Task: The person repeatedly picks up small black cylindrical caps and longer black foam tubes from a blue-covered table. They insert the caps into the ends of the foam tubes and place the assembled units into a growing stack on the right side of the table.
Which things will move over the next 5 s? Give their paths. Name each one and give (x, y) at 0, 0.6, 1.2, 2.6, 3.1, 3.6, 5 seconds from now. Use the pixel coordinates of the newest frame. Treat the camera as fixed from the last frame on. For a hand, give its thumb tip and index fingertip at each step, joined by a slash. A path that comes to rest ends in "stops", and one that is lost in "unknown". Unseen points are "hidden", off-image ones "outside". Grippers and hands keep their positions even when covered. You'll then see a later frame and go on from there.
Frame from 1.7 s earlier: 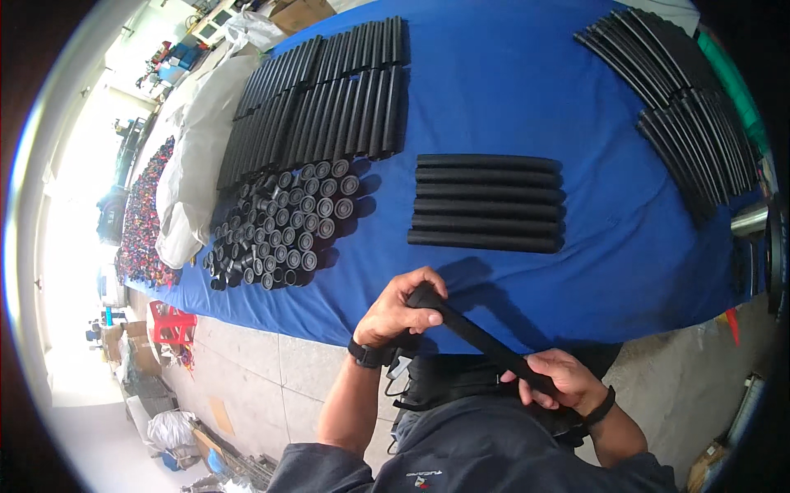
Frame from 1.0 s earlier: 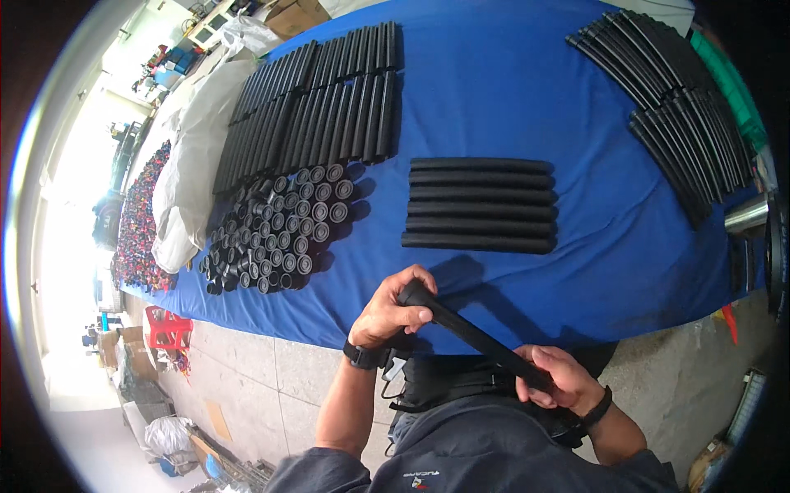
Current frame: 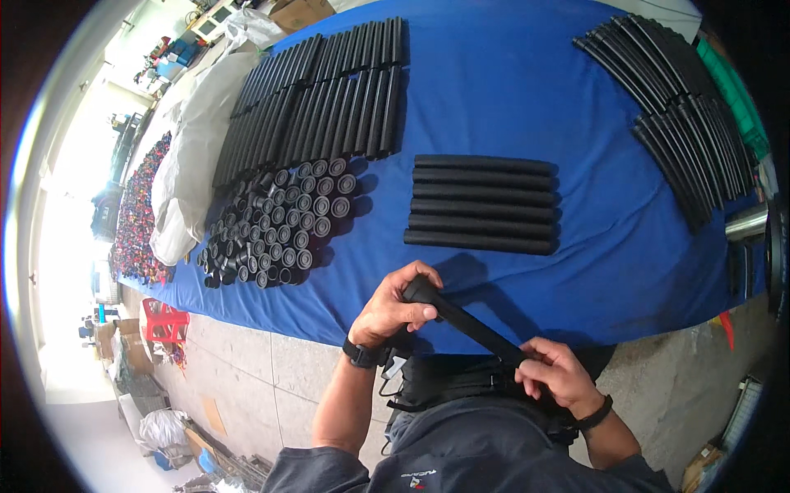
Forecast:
black tube with end cap: (479, 333) (481, 341) (479, 331) (692, 153) (693, 152) hidden hidden
black foam tube: (479, 242) (479, 242) (479, 242) (479, 242) (479, 242) (479, 242) (497, 291)
left hand: (438, 314)/(437, 287) (436, 316)/(435, 288) (435, 312)/(436, 283) (411, 293)/(421, 262) (414, 289)/(422, 261) (422, 291)/(428, 289) (353, 221)/(331, 208)
right hand: (524, 360)/(514, 358) (532, 364)/(510, 370) (520, 356)/(507, 350) (701, 177)/(708, 174) (704, 176)/(712, 173) (627, 236)/(636, 214) (529, 315)/(532, 291)

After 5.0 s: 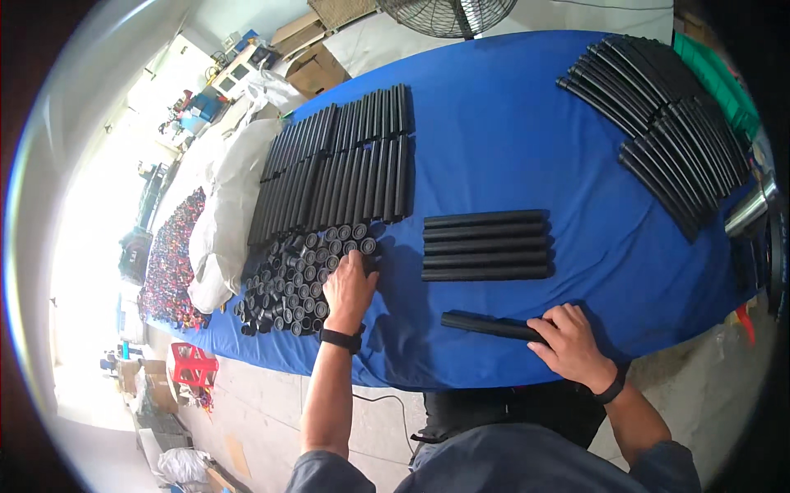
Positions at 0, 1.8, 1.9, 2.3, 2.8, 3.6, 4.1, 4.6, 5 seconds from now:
black foam tube: (504, 328) (502, 332) (502, 334) (501, 332) (553, 340) (558, 344) (636, 315) (579, 317) (578, 354)
small black cap: (352, 250) hidden hidden hidden (506, 378) (511, 377) (529, 384) (548, 359) (536, 375)
left hand: (377, 275)/(358, 264) (424, 340)/(428, 351) (424, 341)/(427, 350) (424, 336)/(428, 343) (528, 355)/(535, 314) (529, 357)/(536, 321) (551, 362)/(556, 344) (559, 327)/(563, 305) (566, 354)/(575, 330)
right hand: (534, 346)/(535, 324) (535, 353)/(534, 330) (536, 353)/(535, 330) (535, 348)/(535, 324) (568, 361)/(569, 331) (566, 367)/(572, 340) (634, 329)/(633, 307) (591, 343)/(607, 322) (591, 371)/(589, 355)

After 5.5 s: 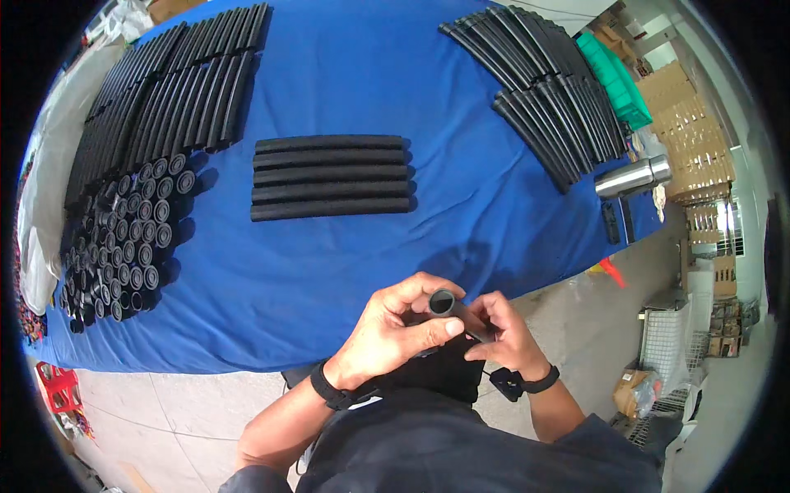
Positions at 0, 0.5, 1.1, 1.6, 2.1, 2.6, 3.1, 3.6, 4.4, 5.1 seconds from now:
black foam tube: (467, 320) (469, 289) (461, 295) (399, 318) (389, 315) (389, 310) (379, 304) (358, 305) (370, 308) (383, 295)
small black cap: (398, 299) (373, 274) (362, 280) (332, 252) (340, 263) (344, 266) (325, 255) (301, 261) (306, 254) (301, 254)
left hand: (457, 327)/(461, 294) (348, 233)/(383, 244) (321, 238)/(371, 260) (293, 221)/(339, 228) (318, 228)/(349, 247) (331, 229)/(347, 254) (265, 221)/(326, 221) (264, 229)/(302, 248) (321, 240)/(322, 252) (319, 240)/(319, 252)
right hand: (464, 342)/(469, 318) (477, 315)/(460, 306) (463, 325)/(450, 310) (424, 342)/(400, 333) (415, 342)/(399, 345) (411, 346)/(404, 316) (404, 346)/(401, 303) (394, 348)/(389, 305) (401, 356)/(390, 334) (426, 325)/(432, 303)

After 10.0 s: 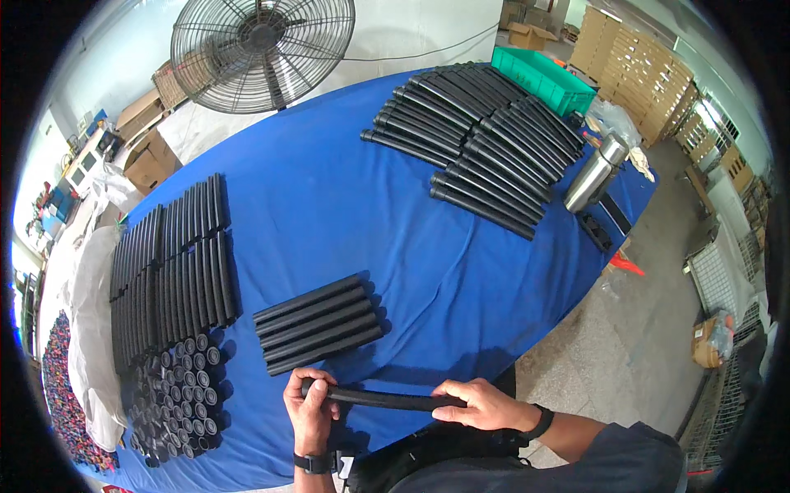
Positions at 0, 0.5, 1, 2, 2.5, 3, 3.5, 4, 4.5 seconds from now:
black foam tube: (385, 399) (384, 400) (381, 400) (378, 407) (376, 405) (378, 407) (398, 168) (404, 152) (408, 147)
small black cap: (307, 387) (305, 384) (306, 388) (310, 385) (308, 388) (315, 390) (346, 147) (364, 140) (369, 136)
left hand: (316, 376)/(319, 380) (319, 376)/(318, 378) (321, 378)/(320, 382) (318, 378)/(319, 380) (324, 379)/(318, 382) (321, 379)/(322, 379) (334, 383)/(344, 381) (342, 384)/(348, 388) (350, 379)/(353, 384)
right hand: (435, 416)/(436, 403) (438, 210)/(426, 189) (443, 197)/(440, 190) (419, 435)/(406, 411) (413, 426)/(410, 404) (417, 422)/(418, 403) (415, 186)/(421, 175) (422, 157)/(420, 150) (415, 153)/(418, 133)

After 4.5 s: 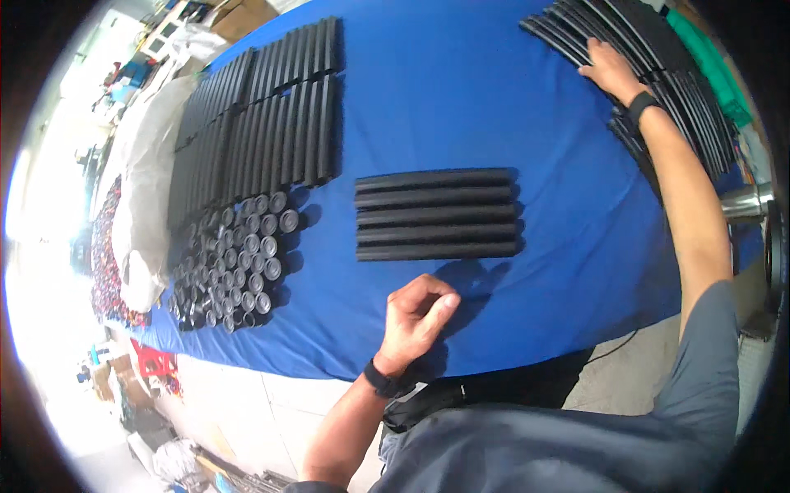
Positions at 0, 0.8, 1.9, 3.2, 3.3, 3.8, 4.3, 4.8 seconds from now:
black foam tube: (437, 251) (437, 268) (487, 271) (505, 267) (504, 261) (492, 255) (498, 252) (514, 276)
red plastic stool: hidden hidden (571, 381) (534, 361) (535, 360) (533, 357) (534, 357) (540, 363)
left hand: (451, 295)/(449, 299) (426, 304)/(435, 262) (475, 293)/(488, 266) (495, 354)/(514, 260) (493, 353)/(511, 256) (489, 350)/(492, 253) (491, 350)/(502, 252) (501, 345)/(521, 276)
right hand: (580, 64)/(589, 45) (600, 334)/(596, 328) (571, 373)/(570, 372) (514, 391)/(528, 379) (514, 392)/(528, 380) (509, 394)/(525, 381) (507, 394)/(524, 380) (522, 398)/(533, 387)

